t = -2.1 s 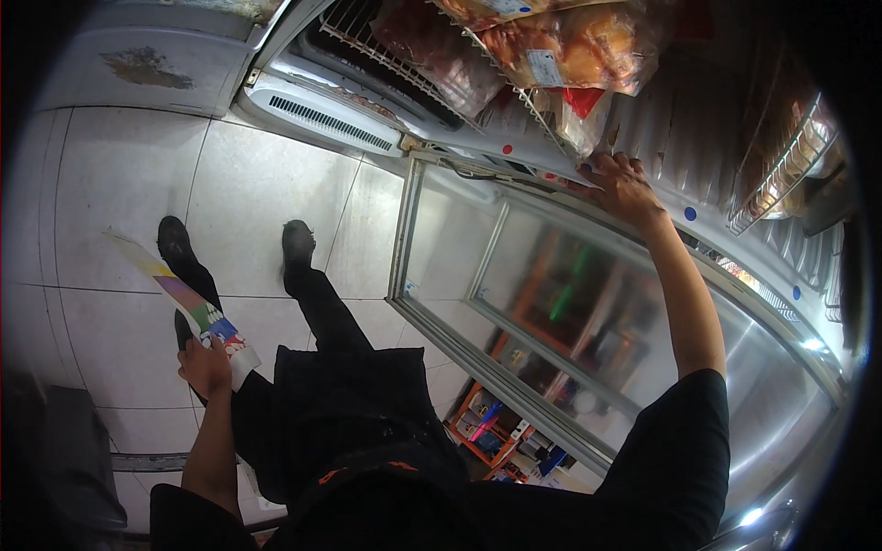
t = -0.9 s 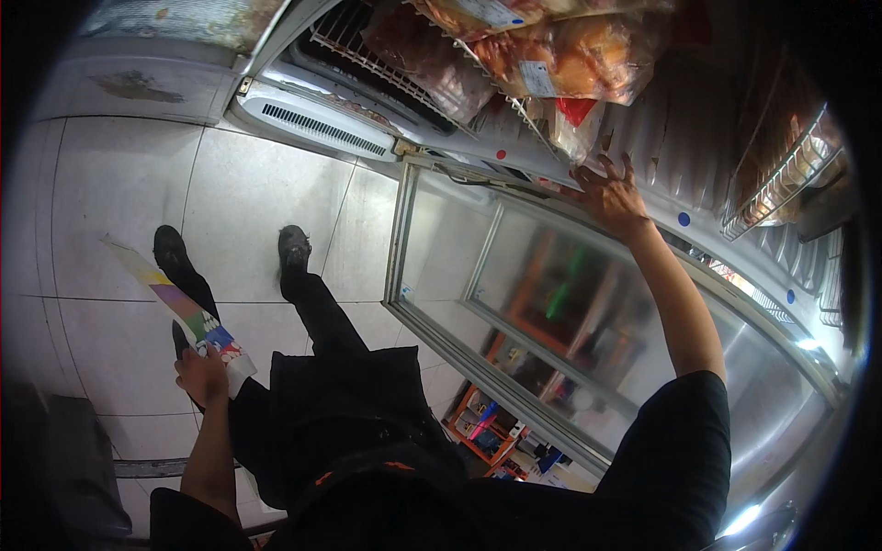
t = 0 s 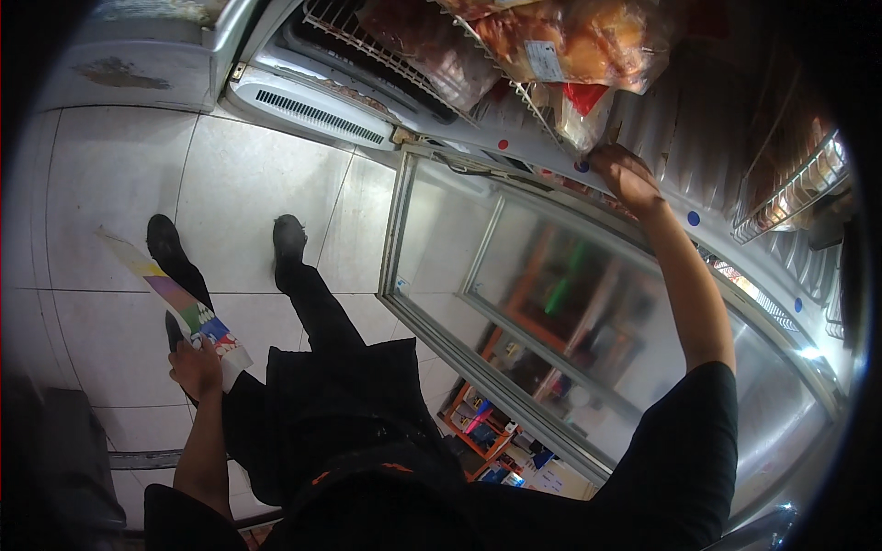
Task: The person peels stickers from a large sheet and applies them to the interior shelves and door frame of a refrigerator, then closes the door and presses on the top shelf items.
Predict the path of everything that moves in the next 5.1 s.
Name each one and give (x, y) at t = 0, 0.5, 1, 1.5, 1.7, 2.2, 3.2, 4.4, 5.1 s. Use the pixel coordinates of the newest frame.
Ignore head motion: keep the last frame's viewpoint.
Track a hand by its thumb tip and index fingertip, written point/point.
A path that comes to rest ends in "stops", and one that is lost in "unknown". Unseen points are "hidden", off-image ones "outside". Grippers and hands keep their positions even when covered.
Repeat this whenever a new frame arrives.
colorful sticker sheet: (181, 302) (183, 299) (181, 301) (183, 298) (183, 297) (186, 298) outside outside outside
left hand: (201, 338)/(190, 349) (202, 335)/(191, 346) (202, 334)/(191, 344) (203, 334)/(191, 344) (203, 332)/(192, 342) (198, 327)/(185, 337) outside outside outside
right hand: (601, 173)/(589, 160) (596, 178)/(590, 173) (600, 186)/(594, 171) (592, 189)/(593, 172) (602, 189)/(589, 171) (589, 186)/(589, 174) outside outside/(492, 542) (531, 507)/(508, 499)

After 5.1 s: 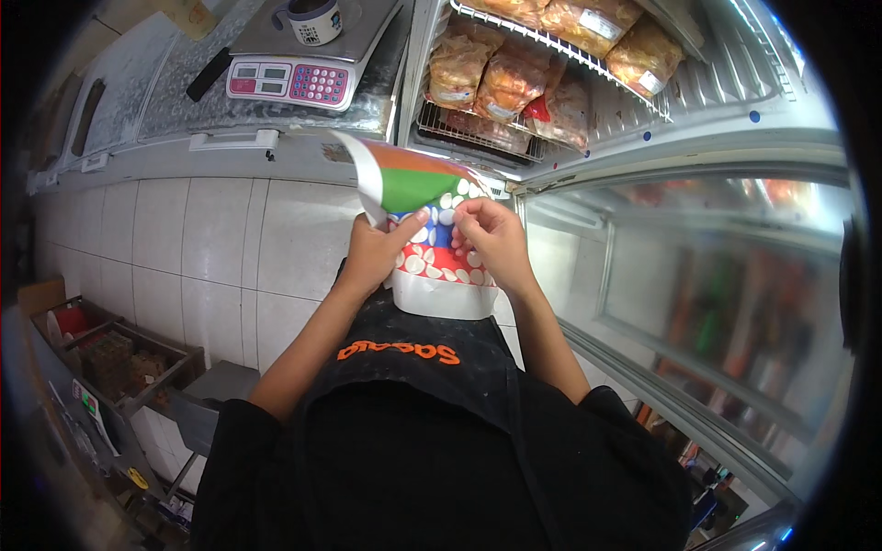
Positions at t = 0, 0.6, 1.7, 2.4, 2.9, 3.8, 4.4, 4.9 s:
colorful sticker sheet: (429, 223) (372, 288) (388, 296) (389, 296) (390, 296) (386, 295) (382, 294) (345, 282)
blue dot sticker: (456, 230) (546, 210) (567, 167) (566, 168) (566, 168) hidden hidden (565, 178)
left hand: (423, 215)/(419, 204) (358, 288)/(354, 293) (375, 298)/(362, 297) (377, 298)/(361, 296) (377, 297)/(363, 296) (375, 297)/(360, 297) (370, 297)/(354, 299) (343, 295)/(339, 293)
right hand: (458, 218)/(454, 220) (550, 207)/(549, 205) (564, 164)/(566, 163) (564, 166)/(567, 165) (565, 163)/(568, 163) (572, 168)/(571, 168) (574, 167)/(571, 166) (534, 360)/(535, 363)

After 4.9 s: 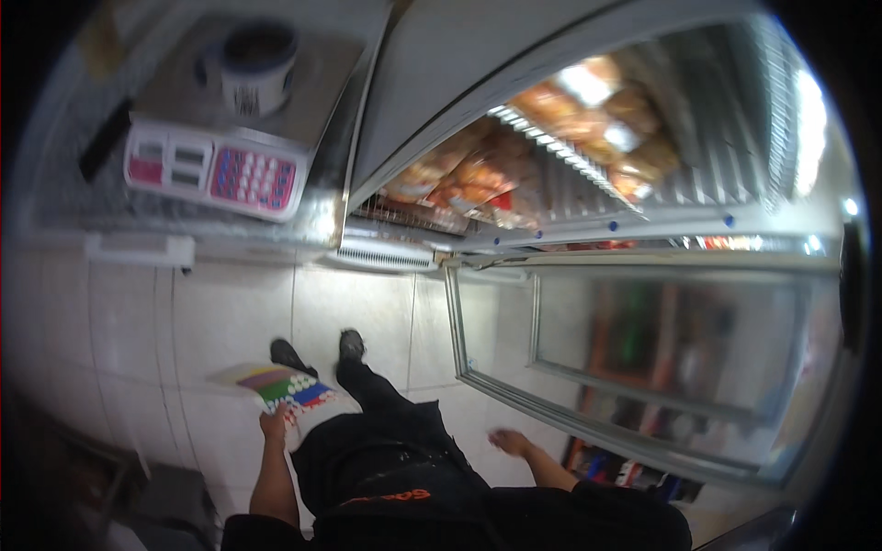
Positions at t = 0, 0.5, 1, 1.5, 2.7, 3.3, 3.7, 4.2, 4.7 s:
colorful sticker sheet: (283, 388) (204, 349) (243, 381) (385, 432) (768, 367) hidden hidden hidden hidden
glass fridge door with yellow banner: (641, 351) (691, 341) (666, 259) (519, 39) stops
gray-framed glass fridge door: hidden hidden (716, 406) (716, 406) (749, 378) (711, 326) (728, 324) stops
left hand: (285, 404)/(279, 401) (202, 343)/(193, 334) (282, 416)/(272, 415) (344, 477)/(335, 472) (802, 331)/(804, 304) unknown
right hand: (498, 428)/(498, 429) (650, 456)/(648, 431) (475, 436)/(476, 427) (426, 475)/(429, 454) (682, 424)/(684, 420) (710, 412)/(711, 401) (718, 410)/(719, 403) (709, 185)/(711, 172) (721, 193)/(715, 183)

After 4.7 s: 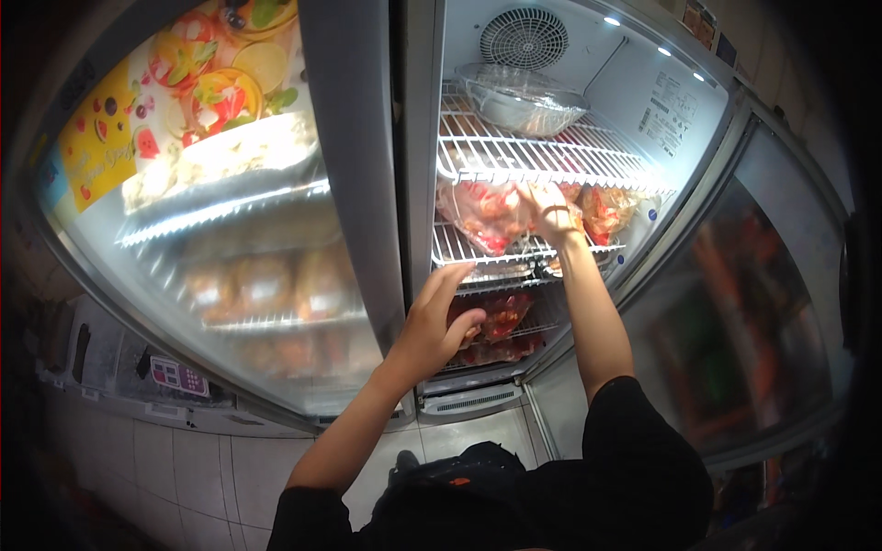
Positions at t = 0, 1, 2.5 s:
clear bag of red meat: (485, 214) (472, 232) (508, 202)
left hand: (479, 313)/(468, 261) (472, 221)/(464, 197) (436, 474)/(426, 464)
right hand: (520, 187)/(514, 185) (485, 246)/(488, 215) (533, 206)/(530, 193)

